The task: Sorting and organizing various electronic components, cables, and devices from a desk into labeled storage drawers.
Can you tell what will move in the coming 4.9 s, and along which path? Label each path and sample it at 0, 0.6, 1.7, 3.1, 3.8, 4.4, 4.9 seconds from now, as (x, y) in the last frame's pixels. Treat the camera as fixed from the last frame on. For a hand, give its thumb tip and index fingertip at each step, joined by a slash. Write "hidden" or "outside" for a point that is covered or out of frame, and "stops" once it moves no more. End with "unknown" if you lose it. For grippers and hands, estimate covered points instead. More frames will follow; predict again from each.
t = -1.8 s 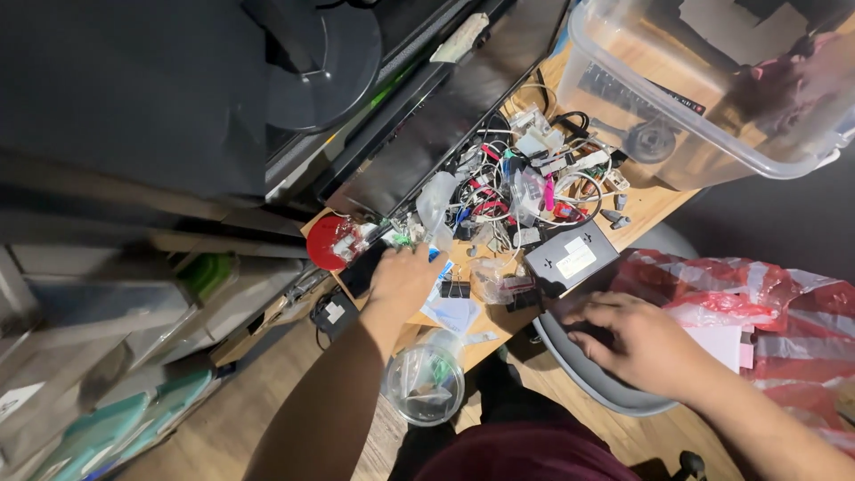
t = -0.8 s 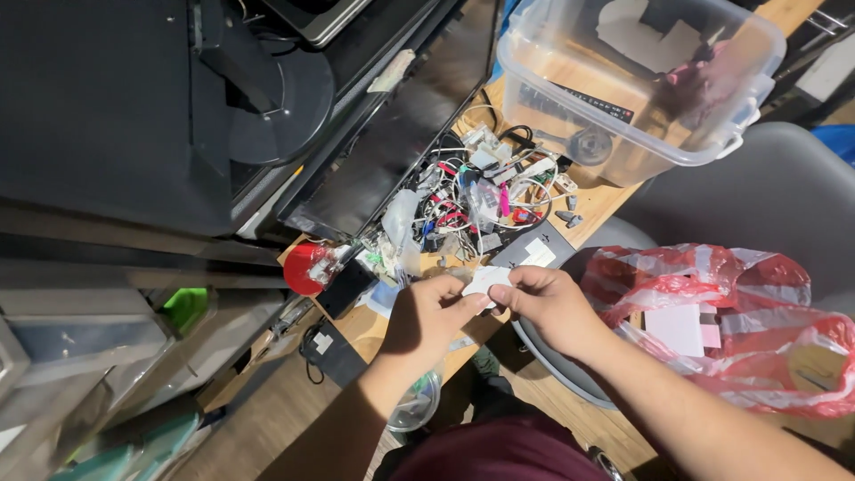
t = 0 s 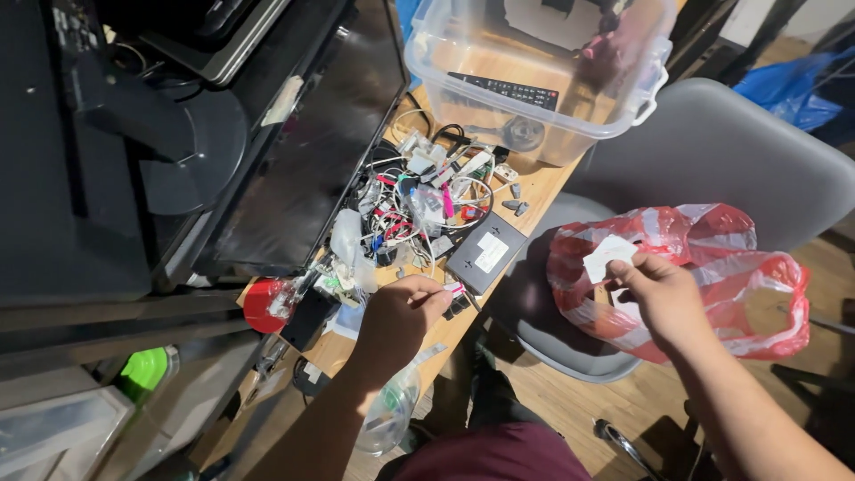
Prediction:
small white paper packet: (609, 257) (727, 279) hidden hidden hidden hidden hidden
small clear bag of white parts: (282, 302) (282, 302) (282, 302) (283, 300) (285, 289) (379, 309) (417, 302)
left hand: (444, 296)/(443, 300) (470, 299)/(468, 303) (461, 303)/(460, 305) (303, 314)/(268, 303) (288, 303)/(278, 293) (358, 323)/(372, 314) (404, 324)/(400, 316)
right hand: (612, 263)/(613, 272) (738, 283)/(742, 282) (584, 296)/(591, 291) (456, 336)/(454, 325) (473, 326)/(472, 313) (389, 323)/(386, 297) (432, 317)/(431, 304)

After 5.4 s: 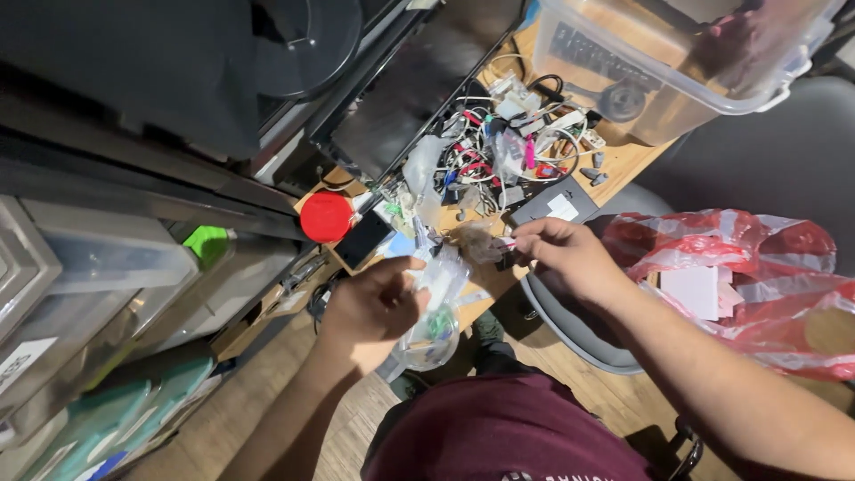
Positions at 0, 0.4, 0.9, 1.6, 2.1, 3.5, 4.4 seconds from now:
small white labeled tube: hidden hidden hidden hidden hidden (381, 320) (412, 329)
left hand: (424, 300)/(423, 281) (419, 332)/(421, 339) (415, 326)/(421, 339) (424, 254)/(433, 247) (425, 245)/(433, 243) (377, 329)/(367, 315) (400, 343)/(402, 328)
right hand: (519, 246)/(513, 239) (517, 242)/(512, 241) (524, 249)/(514, 242) (552, 268)/(541, 257) (552, 260)/(541, 250) (456, 286)/(447, 281) (478, 367)/(484, 328)

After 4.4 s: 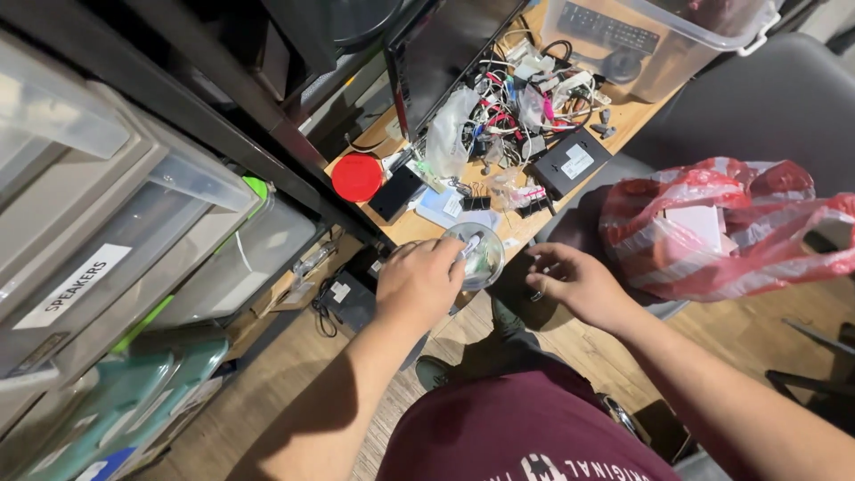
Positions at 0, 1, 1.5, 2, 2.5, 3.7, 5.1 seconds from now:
black rods in a clear sleeve: hidden hidden hidden hidden hidden (464, 161) (507, 151)
left hand: (459, 260)/(458, 249) (459, 242)/(466, 253) (460, 244)/(462, 258) (407, 220)/(387, 205) (384, 169)/(385, 176) (445, 180)/(442, 177) (469, 173)/(460, 168)
right hand: (529, 283)/(528, 253) (532, 253)/(515, 227) (543, 231)/(526, 212) (560, 229)/(544, 214) (593, 234)/(581, 222) (480, 180)/(477, 160) (533, 154)/(529, 159)

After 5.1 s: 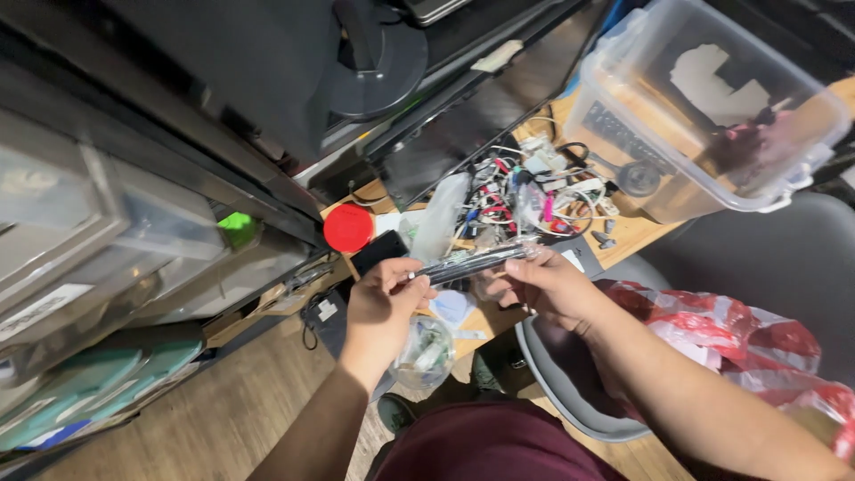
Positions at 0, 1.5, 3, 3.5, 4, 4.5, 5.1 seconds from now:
black rods in a clear sleeve: (474, 262) (688, 171) (704, 153) stops
black cable adapter with tape label: (588, 186) (588, 186) (582, 187) (537, 189) (518, 229) (455, 219) (474, 239)
left hand: (427, 280)/(424, 269) (487, 255)/(485, 251) (466, 275)/(461, 266) (514, 254)/(493, 215) (528, 250)/(518, 197) (475, 242)/(455, 205) (497, 265)/(475, 221)
right hand: (504, 267)/(502, 267) (690, 144)/(699, 148) (563, 230)/(560, 216) (597, 203)/(597, 195) (576, 233)/(578, 217) (574, 231)/(568, 233) (562, 242)/(537, 239)

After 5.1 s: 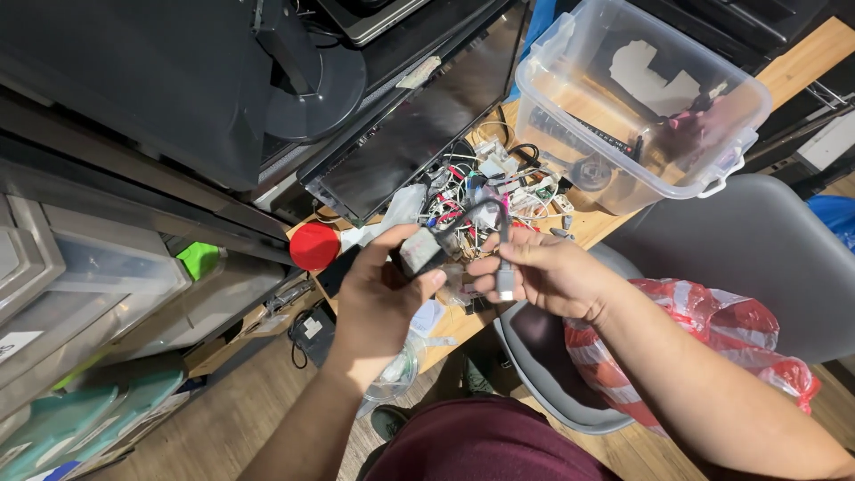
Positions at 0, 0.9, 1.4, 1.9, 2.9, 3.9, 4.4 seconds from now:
black cable adapter with tape label: (422, 251) (476, 273) (471, 258) (463, 260) (446, 293) (380, 319) outside
left hand: (438, 277)/(414, 235) (489, 294)/(485, 249) (472, 264)/(476, 238) (439, 248)/(459, 232) (415, 297)/(432, 268) (348, 350)/(338, 330) outside
right hand: (503, 247)/(482, 246) (497, 280)/(483, 256) (488, 270)/(480, 254) (478, 270)/(476, 265) (477, 289)/(466, 283) (390, 297)/(381, 287) (73, 480)/(63, 446)

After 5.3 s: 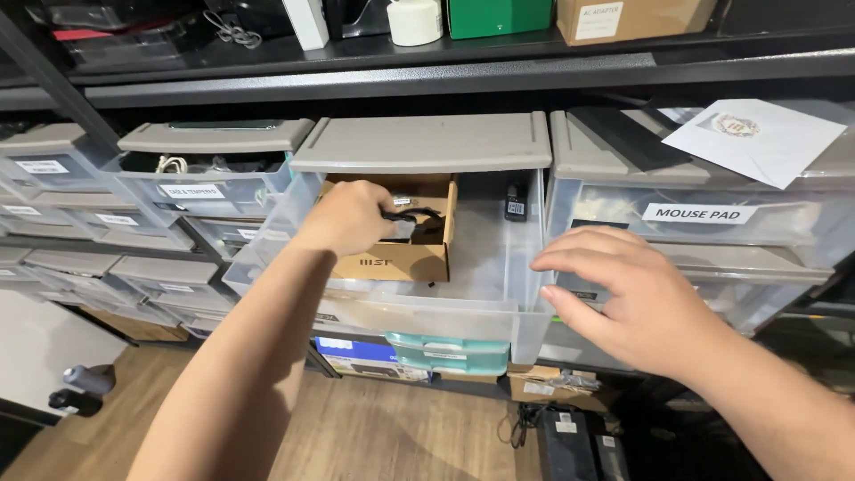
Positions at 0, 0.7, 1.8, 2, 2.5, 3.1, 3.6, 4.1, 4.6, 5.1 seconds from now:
left hand: (389, 226)/(394, 217) (522, 248)/(525, 239) outside outside outside outside outside outside outside outside
right hand: (548, 294)/(535, 273) (642, 302)/(634, 286) outside outside outside outside outside outside outside outside

